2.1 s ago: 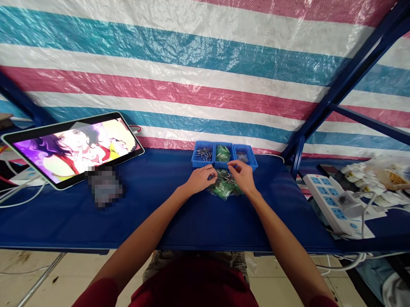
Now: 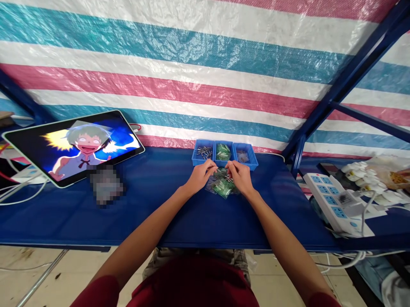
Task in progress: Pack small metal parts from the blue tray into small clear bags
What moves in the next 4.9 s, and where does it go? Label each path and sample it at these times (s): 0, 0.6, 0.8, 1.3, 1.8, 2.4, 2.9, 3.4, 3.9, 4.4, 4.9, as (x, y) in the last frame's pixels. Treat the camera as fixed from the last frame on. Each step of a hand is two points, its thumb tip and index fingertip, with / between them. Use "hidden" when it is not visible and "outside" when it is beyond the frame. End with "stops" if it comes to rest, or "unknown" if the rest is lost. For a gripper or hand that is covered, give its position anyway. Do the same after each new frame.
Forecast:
small metal part: (217, 166) (217, 170) (218, 169) (206, 149) hidden hidden hidden hidden hidden hidden hidden
left hand: (218, 167)/(217, 170) (219, 166)/(213, 164) (220, 167)/(214, 165) (207, 149)/(206, 145) (217, 170)/(220, 171) (219, 168)/(219, 170) (218, 166)/(218, 173) (217, 164)/(214, 173) (217, 162)/(215, 166) stops
right hand: (228, 162)/(225, 171) (219, 172)/(217, 174) (219, 171)/(218, 171) (227, 165)/(224, 165) (226, 177)/(227, 178) (224, 169)/(223, 171) (224, 167)/(223, 169) (223, 168)/(221, 170) (225, 165)/(224, 172) (221, 170)/(219, 168) (222, 168)/(223, 178)

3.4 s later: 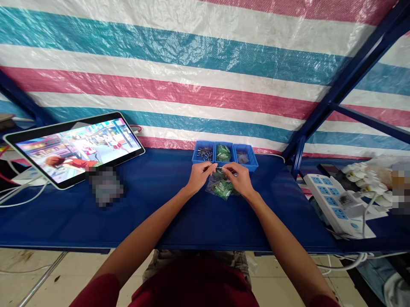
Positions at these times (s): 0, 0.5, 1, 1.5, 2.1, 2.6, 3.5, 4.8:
left hand: (217, 165)/(214, 175) (217, 164)/(215, 167) (219, 167)/(216, 163) (218, 167)/(217, 165) (216, 169)/(217, 171) (222, 179)/(222, 179) (217, 167)/(216, 174) (215, 164)/(212, 169)
right hand: (223, 169)/(221, 171) (225, 166)/(224, 174) (221, 171)/(219, 170) (222, 170)/(223, 179) (227, 181)/(227, 181) (227, 178)/(226, 179) (223, 168)/(222, 170) (225, 166)/(228, 177)

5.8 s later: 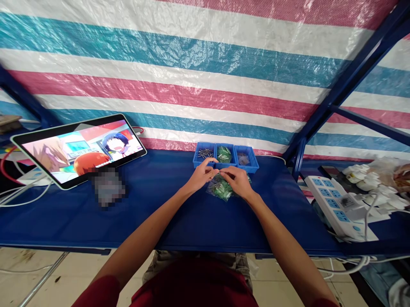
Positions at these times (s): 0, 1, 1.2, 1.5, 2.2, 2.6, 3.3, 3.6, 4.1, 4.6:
small metal part: (218, 171) (207, 161) hidden hidden hidden hidden hidden hidden hidden hidden
small metal part: hidden hidden hidden hidden (211, 177) (215, 171) (220, 168) (222, 169) (222, 169) (219, 171)
left hand: (220, 170)/(218, 164) (206, 162)/(209, 162) (207, 173)/(205, 173) (208, 174)/(206, 174) (209, 179)/(207, 180) (209, 171)/(211, 175) (218, 167)/(218, 173) (220, 168)/(221, 168) stops
right hand: (221, 173)/(218, 173) (227, 168)/(224, 172) (226, 169)/(224, 174) (225, 170)/(224, 174) (224, 170)/(221, 170) (222, 172)/(218, 170) (225, 169)/(223, 171) (224, 169)/(223, 176) (231, 164)/(228, 172) (222, 171)/(222, 174)

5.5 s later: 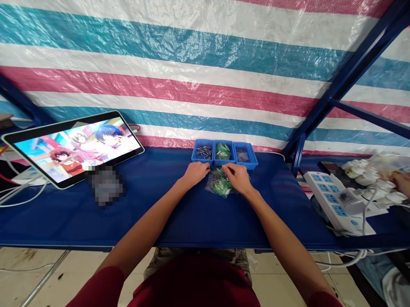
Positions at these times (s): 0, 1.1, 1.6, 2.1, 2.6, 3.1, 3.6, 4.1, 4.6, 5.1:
small metal part: hidden (219, 167) (218, 168) (220, 166) (220, 166) (209, 157) hidden hidden hidden hidden
small clear bag with green parts: hidden hidden hidden hidden hidden hidden hidden (217, 170) (220, 164) (220, 161)
left hand: (209, 170)/(207, 169) (218, 165)/(218, 168) (219, 165)/(216, 171) (218, 165)/(219, 165) (219, 168)/(221, 163) (209, 157)/(210, 158) (214, 175)/(216, 170) (213, 164)/(215, 165) (217, 162)/(216, 163) (218, 164)/(217, 163)
right hand: (223, 166)/(224, 175) (221, 168)/(220, 169) (220, 169)/(219, 169) (225, 164)/(224, 174) (227, 163)/(225, 170) (227, 163)/(225, 170) (225, 164)/(224, 173) (221, 169)/(221, 166) stops

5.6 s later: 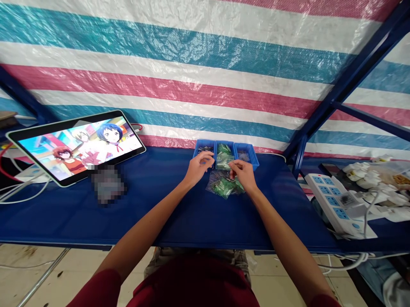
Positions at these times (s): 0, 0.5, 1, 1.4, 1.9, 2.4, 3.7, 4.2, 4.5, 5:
small metal part: hidden hidden hidden (225, 173) (223, 168) (219, 167) (219, 165) (207, 160) hidden hidden
left hand: (214, 159)/(214, 155) (214, 166)/(217, 167) (217, 174)/(219, 174) (221, 177)/(221, 178) (220, 168)/(220, 169) (216, 163)/(214, 171) (217, 164)/(218, 164) (206, 161)/(208, 161) (208, 171)/(208, 172) (206, 172)/(206, 171)
right hand: (228, 163)/(227, 165) (232, 165)/(228, 159) (233, 175)/(231, 176) (228, 179)/(228, 179) (226, 165)/(227, 174) (223, 169)/(221, 170) (229, 164)/(225, 166) stops

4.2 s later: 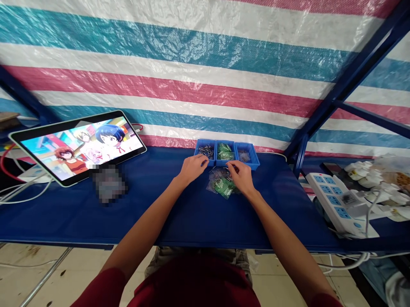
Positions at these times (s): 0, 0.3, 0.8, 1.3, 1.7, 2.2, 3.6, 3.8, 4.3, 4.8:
small metal part: hidden hidden hidden hidden (220, 165) (225, 166) (217, 162) (208, 149) hidden hidden
small clear bag: hidden hidden hidden hidden hidden hidden hidden hidden (214, 172) (220, 166)
left hand: (207, 161)/(208, 161) (209, 170)/(209, 171) (207, 171)/(207, 171) (210, 173)/(209, 174) (214, 164)/(216, 168) (223, 169)/(223, 166) (215, 164)/(220, 156) (210, 151)/(212, 141) (213, 173)/(214, 175) (219, 164)/(219, 164)

